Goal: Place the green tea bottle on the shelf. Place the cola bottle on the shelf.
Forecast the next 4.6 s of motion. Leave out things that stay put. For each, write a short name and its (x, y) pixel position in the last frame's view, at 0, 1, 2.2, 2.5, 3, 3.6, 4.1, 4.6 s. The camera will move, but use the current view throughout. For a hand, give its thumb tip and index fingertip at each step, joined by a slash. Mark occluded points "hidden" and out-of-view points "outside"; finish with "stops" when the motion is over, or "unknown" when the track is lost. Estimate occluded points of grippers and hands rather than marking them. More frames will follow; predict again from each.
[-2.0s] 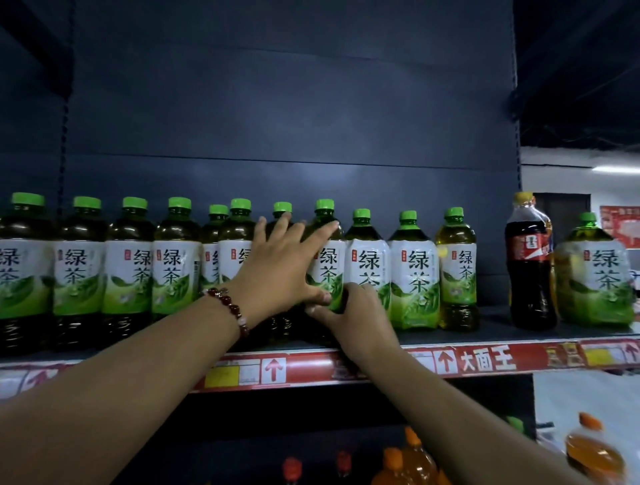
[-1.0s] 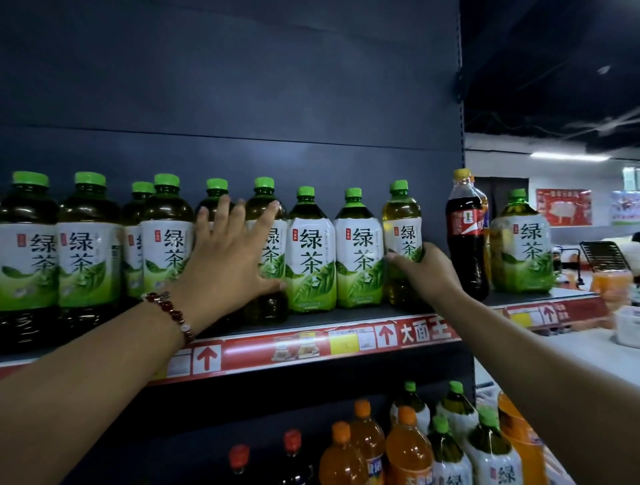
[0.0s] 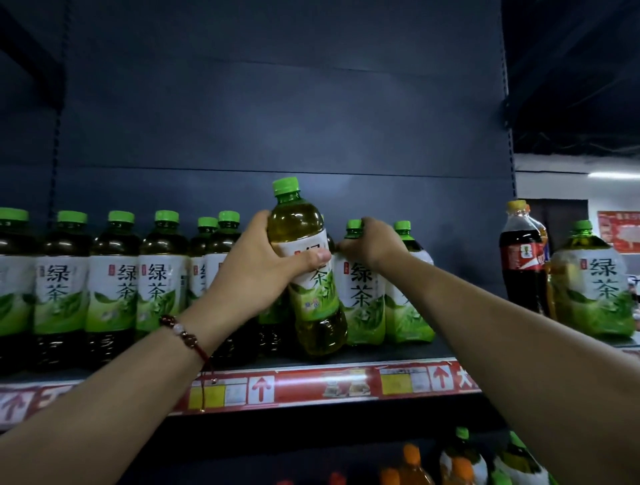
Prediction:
round green tea bottle: (305, 268) (313, 286) (301, 283) stops
yellow-capped cola bottle: (523, 260) (523, 260) (526, 273) (515, 270) (521, 358) outside outside outside
left hand: (328, 251)/(296, 218) (343, 266)/(298, 235) (448, 297)/(435, 239) (481, 284)/(458, 239) (539, 345)/(492, 313) outside outside outside
right hand: (338, 243)/(352, 240) (313, 316)/(323, 276) (503, 308)/(532, 297) (504, 314)/(529, 284) (535, 426)/(554, 363) outside outside outside

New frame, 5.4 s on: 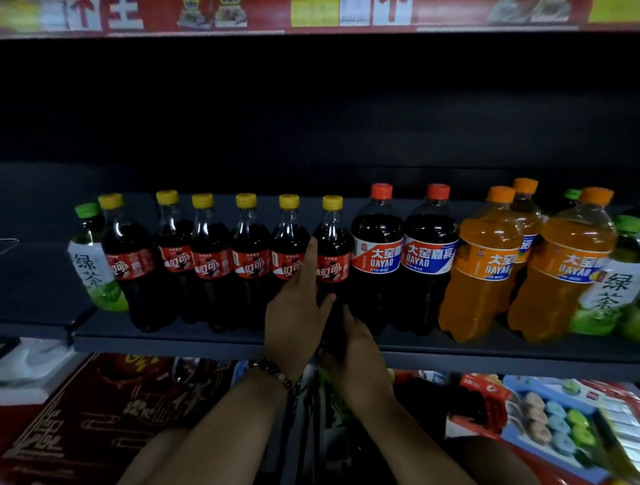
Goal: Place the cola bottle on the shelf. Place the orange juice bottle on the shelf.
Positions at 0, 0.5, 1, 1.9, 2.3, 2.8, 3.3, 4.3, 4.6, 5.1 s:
orange drink bottle: outside outside outside outside outside outside outside outside outside (604, 347)
left hand: (338, 294)/(308, 235) (385, 372)/(376, 314) outside outside outside outside outside unknown
right hand: (324, 347)/(345, 300) (412, 376)/(402, 309) outside outside outside outside outside unknown

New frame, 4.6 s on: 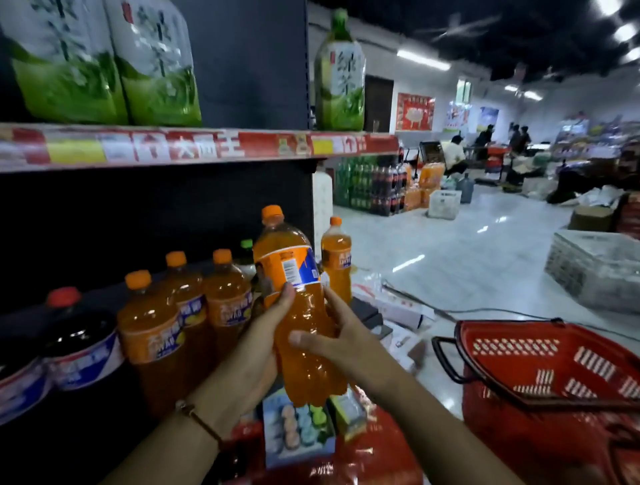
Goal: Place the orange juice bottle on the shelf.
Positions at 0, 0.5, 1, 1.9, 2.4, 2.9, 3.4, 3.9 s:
orange drink bottle: (297, 308) (302, 346) (286, 359) (348, 326) (338, 326) (340, 325) (327, 307) (279, 297)
square green tea bottle: (270, 304) (270, 304) (270, 304) (270, 304) (281, 303) (292, 302) (257, 357) (206, 382)
left hand: (296, 288)/(310, 287) (314, 339)/(296, 328) (308, 356)/(290, 345) (299, 294)/(288, 232) (290, 305)/(267, 247) (302, 308)/(289, 266) (275, 370)/(230, 318) (226, 390)/(168, 344)
right hand: (291, 338)/(308, 286) (293, 375)/(305, 345) (277, 396)/(289, 355) (326, 345)/(343, 328) (318, 343)/(340, 325) (318, 340)/(341, 325) (298, 331)/(331, 311) (255, 327)/(280, 301)

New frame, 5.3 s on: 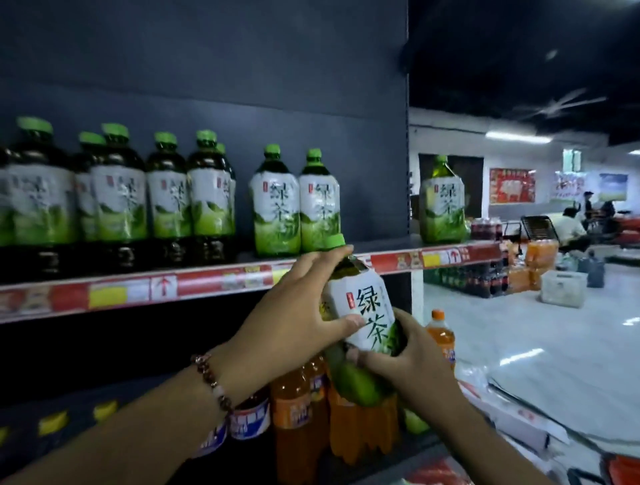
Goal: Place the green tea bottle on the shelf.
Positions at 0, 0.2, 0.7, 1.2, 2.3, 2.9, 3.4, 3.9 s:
square green tea bottle: (358, 320) (350, 252) (302, 199) (279, 202) (283, 238) stops
square green tea bottle: (413, 381) (413, 381) (413, 381) (413, 381) (413, 381) (414, 382) (422, 410) (366, 360)
left hand: (369, 320)/(355, 242) (358, 252)/(352, 186) (310, 204)/(306, 143) (276, 213)/(278, 170) (388, 377)/(386, 329) (386, 381)/(382, 334) (446, 448)/(398, 369) (382, 359)/(345, 312)
right hand: (348, 360)/(367, 311) (339, 287)/(359, 252) (285, 221)/(312, 204) (270, 237)/(289, 215) (405, 376)/(421, 335) (396, 383)/(421, 356) (406, 418)/(423, 370) (378, 408)/(372, 368)

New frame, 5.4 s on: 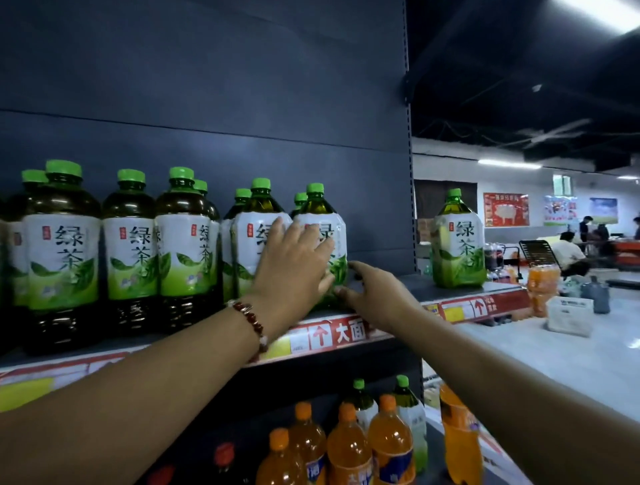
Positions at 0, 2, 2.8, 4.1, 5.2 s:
square green tea bottle: (361, 410) (390, 421) (470, 471) (279, 243) (253, 249)
left hand: (335, 273)/(330, 237) outside/(402, 432) outside/(445, 406) (297, 235)/(253, 173) (333, 440)/(344, 390)
right hand: (333, 287)/(341, 266) (388, 433)/(392, 390) (472, 483)/(469, 417) (275, 292)/(276, 273) (365, 410)/(350, 357)

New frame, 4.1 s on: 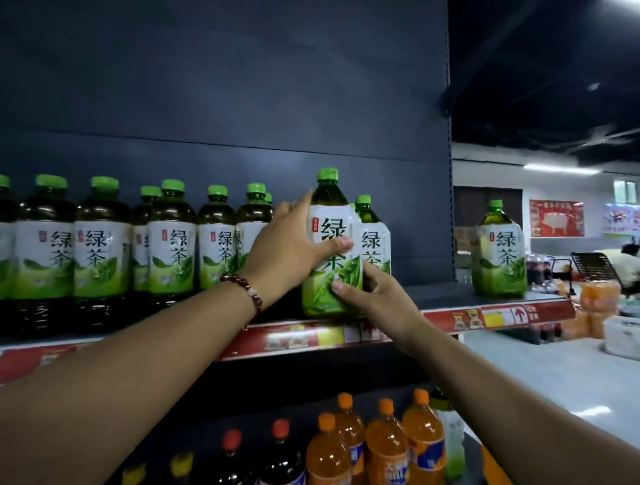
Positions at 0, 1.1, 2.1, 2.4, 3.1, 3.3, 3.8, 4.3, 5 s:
square green tea bottle: (331, 246) (305, 251) stops
square green tea bottle: (447, 435) (447, 435) (442, 420) (441, 421) (483, 480) outside (497, 451) (420, 265) (420, 250)
left hand: (355, 239)/(317, 188) (382, 411)/(390, 373) (440, 433)/(424, 373) (441, 431)/(425, 372) (440, 431)/(424, 375) (466, 452)/(450, 392) (495, 448)/(478, 375) (427, 254)/(400, 211) (427, 256)/(418, 207)
right hand: (334, 286)/(333, 271) (408, 392)/(394, 347) (429, 425)/(455, 393) (428, 427)/(449, 415) (474, 484)/(490, 459) outside/(512, 461) (505, 439)/(483, 399) (409, 311)/(404, 281) (414, 278)/(411, 272)

